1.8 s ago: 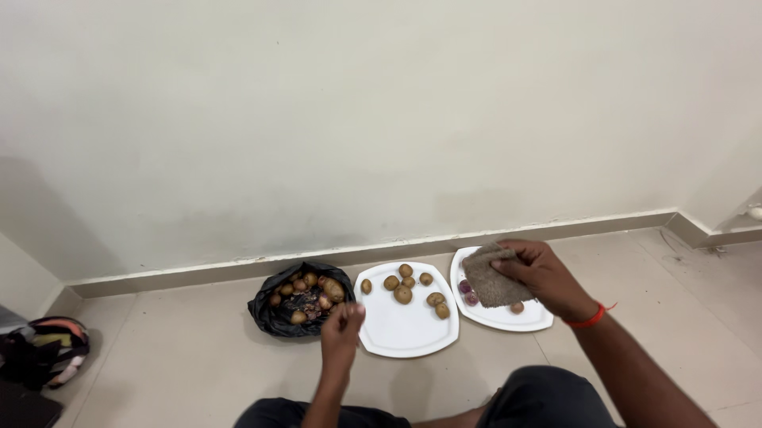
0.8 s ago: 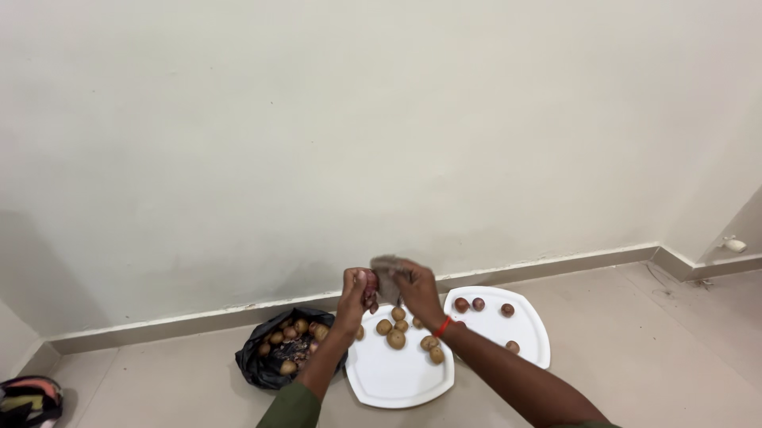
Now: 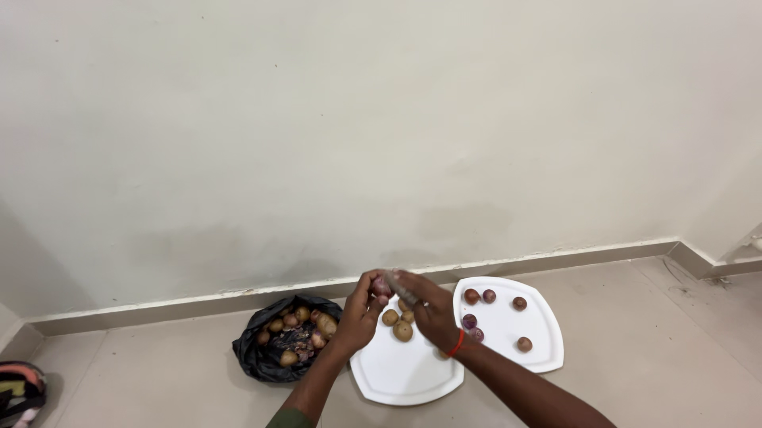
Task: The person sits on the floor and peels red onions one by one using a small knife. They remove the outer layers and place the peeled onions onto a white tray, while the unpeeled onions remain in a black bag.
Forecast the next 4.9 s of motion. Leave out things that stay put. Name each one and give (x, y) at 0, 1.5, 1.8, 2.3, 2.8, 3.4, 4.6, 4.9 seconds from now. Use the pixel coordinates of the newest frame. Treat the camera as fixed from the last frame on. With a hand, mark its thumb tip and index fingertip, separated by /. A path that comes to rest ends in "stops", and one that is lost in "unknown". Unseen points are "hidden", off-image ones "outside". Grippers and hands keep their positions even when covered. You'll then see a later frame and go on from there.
small red onion: (381, 285) (379, 291) (383, 293) (372, 291) (388, 307) (382, 300) (387, 311) (371, 297)
grey-brown cloth: (400, 289) (391, 308) (407, 296) (387, 310) (402, 306) (405, 305) (398, 307) (395, 318)
left hand: (388, 294)/(387, 275) (371, 286)/(386, 292) (378, 289)/(389, 292) (368, 285)/(380, 286) (392, 304)/(396, 306) (387, 299)/(383, 295) (382, 297)/(392, 304) (367, 292)/(372, 295)
right hand: (417, 296)/(396, 275) (415, 316)/(390, 302) (417, 300)/(404, 280) (412, 318)/(386, 305) (408, 304)/(396, 287) (413, 300)/(403, 287) (410, 315)/(394, 293) (406, 319)/(390, 300)

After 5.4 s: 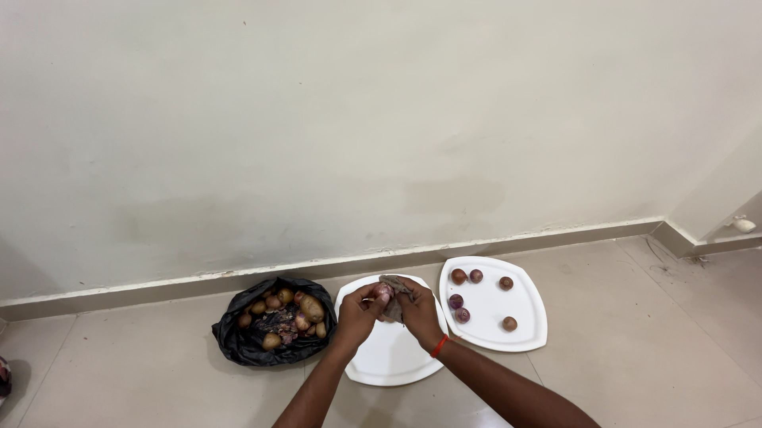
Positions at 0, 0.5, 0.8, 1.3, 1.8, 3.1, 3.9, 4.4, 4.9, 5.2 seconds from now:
small red onion: (383, 292) (358, 279) (379, 284) (371, 286) (366, 284) (381, 285) (375, 293) (359, 274) (381, 290) (381, 289)
grey-brown cloth: (395, 297) (382, 308) (392, 291) (388, 293) (384, 298) (392, 293) (387, 294) (378, 301) (394, 291) (391, 289)
left hand: (386, 294)/(389, 289) (355, 276)/(364, 279) (379, 288)/(378, 275) (378, 288)/(374, 274) (378, 290)/(365, 268) (389, 295)/(378, 269) (386, 303)/(380, 292) (359, 273)/(364, 274) (380, 292)/(384, 287) (381, 287)/(385, 284)
right hand: (397, 292)/(388, 280) (400, 310)/(375, 291) (399, 288)/(390, 273) (395, 295)/(385, 273) (391, 298)/(382, 276) (395, 294)/(384, 275) (394, 297)/(379, 275) (397, 307)/(372, 286) (399, 291)/(385, 273) (399, 291)/(385, 268)

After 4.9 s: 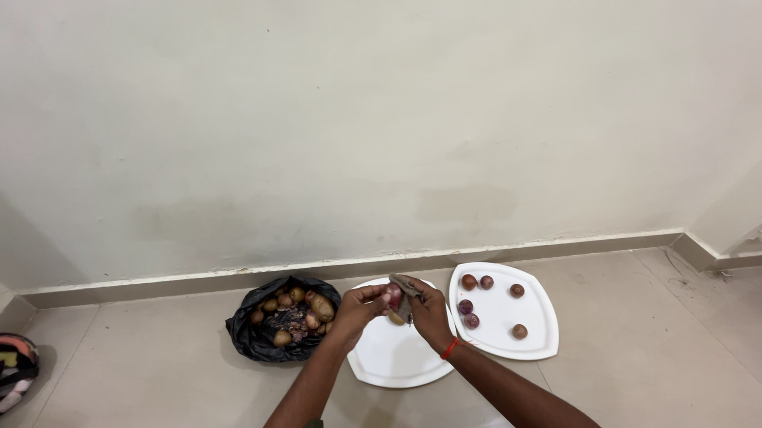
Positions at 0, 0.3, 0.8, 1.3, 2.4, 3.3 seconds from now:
small red onion: (392, 294) (392, 292) (366, 277) (393, 295) (381, 282) (392, 299)
left hand: (390, 295)/(394, 290) (392, 291)/(396, 288) (362, 274)/(366, 278) (398, 297)/(398, 291) (372, 277)/(384, 277) (379, 284)/(392, 302)

